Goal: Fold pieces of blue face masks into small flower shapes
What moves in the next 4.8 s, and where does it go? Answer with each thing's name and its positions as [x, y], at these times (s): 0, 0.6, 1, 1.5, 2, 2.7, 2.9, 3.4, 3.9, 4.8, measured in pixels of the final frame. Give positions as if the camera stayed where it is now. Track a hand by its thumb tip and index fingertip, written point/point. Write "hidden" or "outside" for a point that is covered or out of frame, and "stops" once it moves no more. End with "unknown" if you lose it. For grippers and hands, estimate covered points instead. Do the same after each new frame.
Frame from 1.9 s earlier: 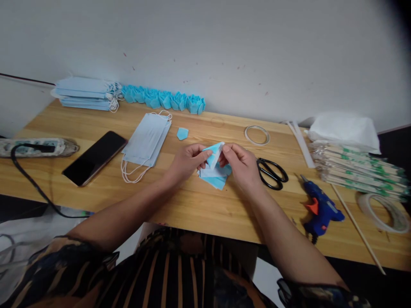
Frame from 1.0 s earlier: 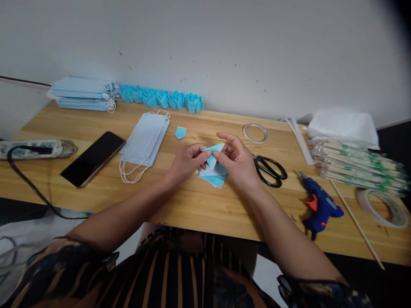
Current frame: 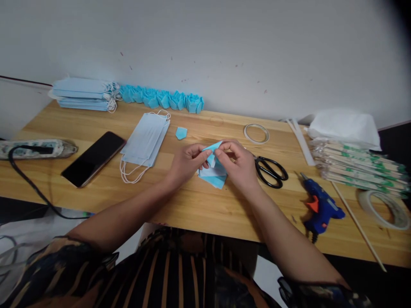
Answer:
folded blue mask piece: [213, 152] [212, 152] [212, 151] [212, 150] [208, 144] [210, 143] [211, 144] [211, 145] [213, 154] [210, 154]
left hand: [214, 151]/[209, 160] [214, 150]/[209, 158] [214, 151]/[209, 158] [215, 151]/[206, 160] [209, 144]/[204, 153] [213, 149]/[205, 158] [213, 149]/[206, 159] [214, 151]/[207, 160] [217, 159]/[208, 165] [217, 157]/[209, 162]
right hand: [216, 151]/[218, 155] [217, 150]/[218, 151] [210, 155]/[219, 160] [215, 152]/[218, 155] [213, 156]/[205, 154] [213, 153]/[215, 157] [213, 153]/[216, 157] [213, 153]/[214, 139] [213, 153]/[216, 154] [221, 151]/[212, 155]

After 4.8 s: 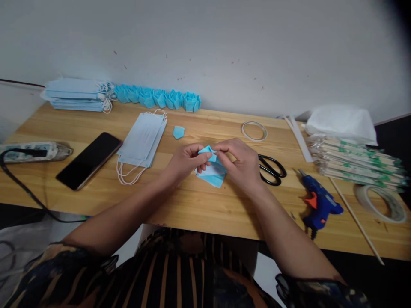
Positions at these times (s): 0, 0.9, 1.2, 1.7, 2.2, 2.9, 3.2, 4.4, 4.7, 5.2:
left hand: [215, 156]/[207, 161] [215, 154]/[206, 160] [215, 157]/[207, 162] [215, 157]/[208, 160] [212, 152]/[204, 156] [212, 150]/[205, 154] [215, 152]/[205, 157] [211, 150]/[206, 153] [210, 150]/[206, 154] [203, 140]/[199, 153]
right hand: [218, 150]/[210, 153] [221, 147]/[213, 140] [214, 148]/[217, 157] [215, 149]/[216, 157] [220, 145]/[220, 151] [214, 151]/[214, 157] [213, 152]/[215, 156] [211, 153]/[214, 157] [212, 154]/[216, 157] [214, 152]/[218, 157]

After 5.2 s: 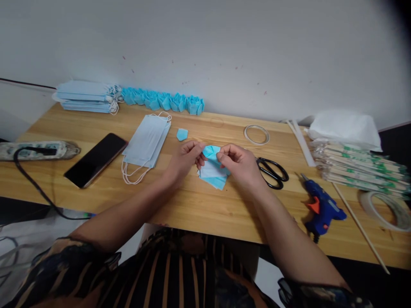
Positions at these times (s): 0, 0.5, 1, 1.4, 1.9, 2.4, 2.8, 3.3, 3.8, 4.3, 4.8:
small piece of white tape: hidden hidden hidden hidden hidden hidden hidden hidden [244, 151] [242, 152] [234, 151]
left hand: [207, 143]/[202, 155] [210, 153]/[209, 152] [213, 150]/[209, 156] [214, 158]/[206, 161] stops
right hand: [217, 155]/[220, 160] [214, 158]/[218, 163] [215, 156]/[219, 161] [214, 158]/[217, 162] [258, 156]/[254, 154] [254, 156]/[250, 158] [257, 156]/[253, 157] [253, 157]/[249, 159] [254, 155]/[253, 157] [247, 153]/[244, 155] [224, 155]/[221, 156]

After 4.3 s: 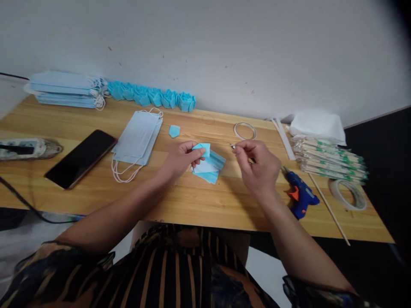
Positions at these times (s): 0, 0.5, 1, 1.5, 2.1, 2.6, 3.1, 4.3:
small piece of white tape: [233, 147] [226, 146] [219, 145] [212, 144] hidden hidden hidden hidden
left hand: [208, 150]/[201, 156] [207, 150]/[202, 156] [209, 148]/[202, 153] [207, 145]/[204, 148] [209, 152]/[201, 157] stops
right hand: [238, 148]/[236, 150] [217, 151]/[214, 151] [223, 147]/[220, 150] [216, 154]/[209, 152] [218, 149]/[214, 155] [225, 147]/[223, 151] [211, 157]/[214, 156] [214, 155]/[216, 156]

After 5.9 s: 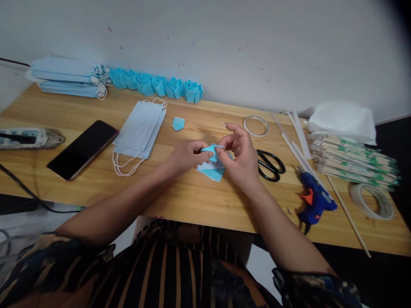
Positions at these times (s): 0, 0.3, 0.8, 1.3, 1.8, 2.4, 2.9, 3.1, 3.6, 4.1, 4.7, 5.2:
folded blue mask piece: [211, 152] [210, 151] [209, 149] [209, 147] [207, 143] [209, 146] [211, 147] [212, 148] [212, 149] [210, 147] [212, 148] [209, 150]
small piece of white tape: hidden hidden [216, 129] [216, 127] [224, 121] [221, 123] [225, 122] [223, 123] [223, 123] [223, 123] [219, 125] [217, 125]
left hand: [212, 155]/[206, 160] [211, 154]/[206, 159] [211, 150]/[206, 156] [214, 147]/[207, 155] [211, 145]/[204, 150] [213, 148]/[206, 154] [213, 150]/[208, 155] [214, 152]/[208, 156] [214, 152]/[208, 157] [212, 149]/[207, 153] [213, 148]/[208, 152] [212, 140]/[204, 151]
right hand: [217, 148]/[223, 126] [218, 149]/[218, 129] [219, 153]/[213, 133] [221, 151]/[214, 129] [216, 150]/[223, 124] [216, 148]/[223, 123] [220, 145]/[224, 123] [217, 146]/[222, 124] [218, 147]/[223, 124] [219, 145]/[223, 123] [216, 148]/[220, 126] [214, 151]/[218, 127]

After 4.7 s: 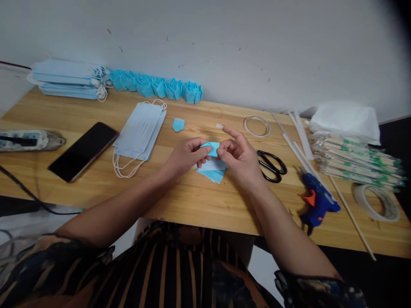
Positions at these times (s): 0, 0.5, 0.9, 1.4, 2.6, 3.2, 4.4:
small piece of white tape: [219, 126] [217, 126] [220, 125] [228, 127] hidden hidden hidden
left hand: [214, 149]/[208, 153] [212, 141]/[204, 153] [213, 152]/[207, 155] [210, 150]/[207, 155] [210, 153]/[207, 158] [213, 158]/[207, 159] [212, 148]/[207, 151]
right hand: [216, 149]/[220, 127] [214, 152]/[218, 128] [215, 150]/[221, 126] [224, 144]/[228, 131] [216, 152]/[217, 157] [216, 152]/[216, 157] [222, 147]/[219, 152]

